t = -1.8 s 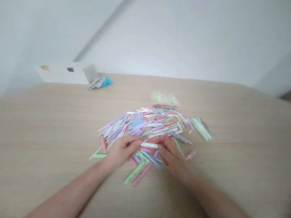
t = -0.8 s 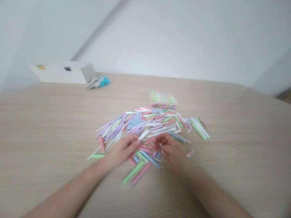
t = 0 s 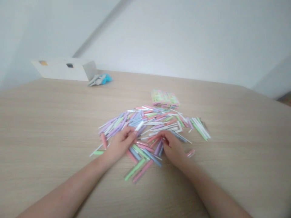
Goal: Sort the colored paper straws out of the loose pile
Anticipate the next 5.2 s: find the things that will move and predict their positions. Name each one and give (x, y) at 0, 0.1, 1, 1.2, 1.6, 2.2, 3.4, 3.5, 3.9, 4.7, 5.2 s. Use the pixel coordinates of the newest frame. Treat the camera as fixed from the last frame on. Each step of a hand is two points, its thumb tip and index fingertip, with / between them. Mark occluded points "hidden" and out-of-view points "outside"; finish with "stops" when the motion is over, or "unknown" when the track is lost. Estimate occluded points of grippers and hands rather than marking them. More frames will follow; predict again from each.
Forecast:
short white pen-like tube: (139, 127) (139, 127) (137, 125) (136, 124) (135, 122) (132, 123) (132, 129) (132, 130) (134, 132) (140, 143) (141, 144)
thin white stick: hidden hidden hidden hidden hidden hidden (138, 124) (138, 124) (141, 127) (149, 139) (150, 141)
left hand: (137, 133)/(137, 136) (137, 133)/(137, 136) (136, 130)/(136, 134) (135, 130)/(135, 134) (134, 129)/(133, 136) (134, 129)/(133, 133) (137, 133)/(137, 136) (137, 133)/(137, 136) (140, 136)/(140, 140) (144, 149)/(150, 148) (145, 150)/(150, 152)
right hand: (165, 142)/(158, 138) (165, 141)/(158, 137) (148, 130)/(146, 131) (149, 130)/(147, 132) (150, 132)/(147, 133) (149, 126)/(148, 127) (147, 134)/(144, 135) (147, 135)/(144, 136) (146, 135)/(144, 136) (165, 125)/(161, 124) (164, 129)/(160, 129)

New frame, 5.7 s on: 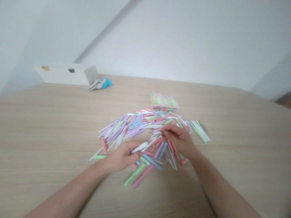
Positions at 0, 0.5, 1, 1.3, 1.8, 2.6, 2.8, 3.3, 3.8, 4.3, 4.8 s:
short white pen-like tube: (140, 148) (140, 148) (140, 148) (140, 148) (140, 148) (140, 146) (139, 144) (143, 141) stops
thin white stick: (149, 145) (150, 145) (150, 145) (150, 145) (151, 145) (151, 144) (152, 141) (160, 132) stops
left hand: (144, 153)/(149, 156) (144, 155)/(149, 155) (144, 155)/(150, 154) (145, 154)/(151, 153) (145, 153)/(149, 155) (146, 152)/(151, 153) (146, 151)/(150, 150) (140, 145)/(143, 151) (141, 146)/(144, 151) (143, 146)/(145, 152) (143, 146)/(148, 149)
right hand: (165, 132)/(161, 132) (164, 134)/(160, 134) (160, 138)/(157, 138) (160, 139)/(159, 139) (158, 139)/(155, 140) (157, 137)/(153, 138) (162, 132)/(158, 133) (172, 125)/(169, 126) (171, 125)/(169, 126) (167, 127)/(164, 127) (167, 127)/(165, 127)

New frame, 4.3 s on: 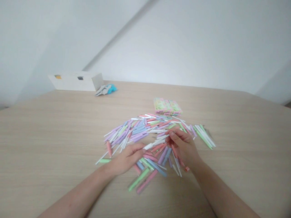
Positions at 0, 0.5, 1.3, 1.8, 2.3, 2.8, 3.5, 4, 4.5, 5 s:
short white pen-like tube: (148, 147) (148, 145) (150, 147) (150, 146) (149, 148) (149, 145) (150, 147) (151, 142) (152, 142) (159, 136)
thin white stick: (161, 139) (161, 138) (162, 138) (162, 139) (160, 141) (167, 137) (153, 160) (161, 153) (162, 152) (164, 150)
left hand: (147, 151)/(149, 157) (147, 151)/(152, 154) (148, 152)/(154, 155) (148, 152)/(153, 156) (148, 152)/(152, 151) (147, 150)/(152, 148) (148, 151)/(155, 150) (143, 144)/(143, 155) (144, 146)/(141, 153) (141, 144)/(141, 152)
right hand: (170, 133)/(167, 133) (170, 132)/(168, 133) (171, 132)/(168, 133) (170, 133)/(167, 135) (170, 133)/(166, 134) (177, 127)/(176, 131) (156, 144)/(152, 146) (164, 136)/(161, 136) (165, 136)/(162, 136) (168, 133)/(166, 133)

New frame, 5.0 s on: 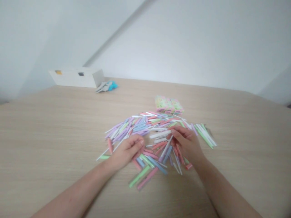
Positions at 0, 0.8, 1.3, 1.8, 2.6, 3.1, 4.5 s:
short white pen-like tube: (161, 134) (153, 143) (151, 143) (152, 143) (150, 141) (148, 137) (153, 143)
thin white stick: (166, 147) (161, 155) (173, 133) (167, 135) (174, 137) (162, 162) (176, 141)
left hand: (144, 141)/(143, 149) (151, 150)/(154, 150) (149, 149)/(151, 150) (150, 149)/(152, 150) (149, 148)/(151, 152) (151, 145)/(155, 142) (146, 140)/(154, 146)
right hand: (171, 130)/(169, 131) (166, 138)/(161, 135) (185, 126)/(181, 126) (177, 128)/(174, 129) (181, 124)/(179, 128) (150, 145)/(150, 148) (163, 138)/(163, 135)

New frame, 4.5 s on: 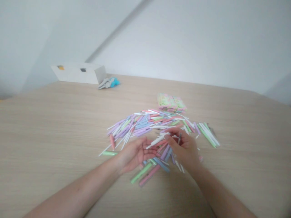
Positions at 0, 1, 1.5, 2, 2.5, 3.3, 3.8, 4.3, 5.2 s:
short white pen-like tube: (156, 141) (171, 131) (169, 133) (159, 143) (163, 139) (160, 137) (157, 138) (156, 139) (150, 144)
thin white stick: (180, 139) (183, 145) hidden hidden hidden hidden hidden hidden (169, 148)
left hand: (149, 138)/(156, 144) (151, 145)/(155, 145) (151, 143)/(153, 143) (153, 144)/(153, 143) (152, 145)/(153, 142) (152, 143)/(155, 142) (152, 145)/(154, 137) (154, 144)/(156, 138) (151, 141)/(153, 145)
right hand: (166, 136)/(166, 133) (180, 126)/(181, 126) (178, 129)/(177, 128) (168, 143)/(167, 137) (171, 131)/(171, 134) (172, 130)/(169, 131) (167, 132)/(164, 133) (165, 133)/(165, 137) (167, 133)/(165, 135)

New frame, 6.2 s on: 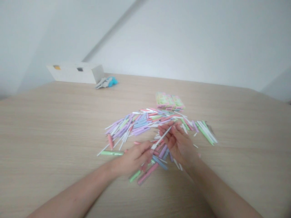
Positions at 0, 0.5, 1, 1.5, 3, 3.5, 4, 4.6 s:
short white pen-like tube: (151, 150) (148, 152) (148, 155) (141, 145) (134, 139) (138, 143) (146, 146) (146, 146)
thin white stick: (164, 136) (157, 139) (156, 140) (148, 129) (141, 122) (147, 130) (153, 140) (152, 142)
white tapered pen-like barrel: hidden hidden hidden hidden hidden (165, 124) (172, 127) (164, 135)
left hand: (153, 151)/(154, 158) (153, 148)/(156, 153) (153, 149)/(159, 145) (145, 138)/(149, 133) (139, 131)/(142, 128) (144, 137)/(147, 137) (148, 145)/(152, 147) (149, 146)/(154, 146)
right hand: (171, 127)/(172, 126) (161, 134)/(158, 135) (159, 135)/(156, 135) (171, 128)/(167, 126) (157, 126)/(153, 124) (164, 122)/(164, 122) (176, 127)/(175, 124) (167, 134)/(166, 131)

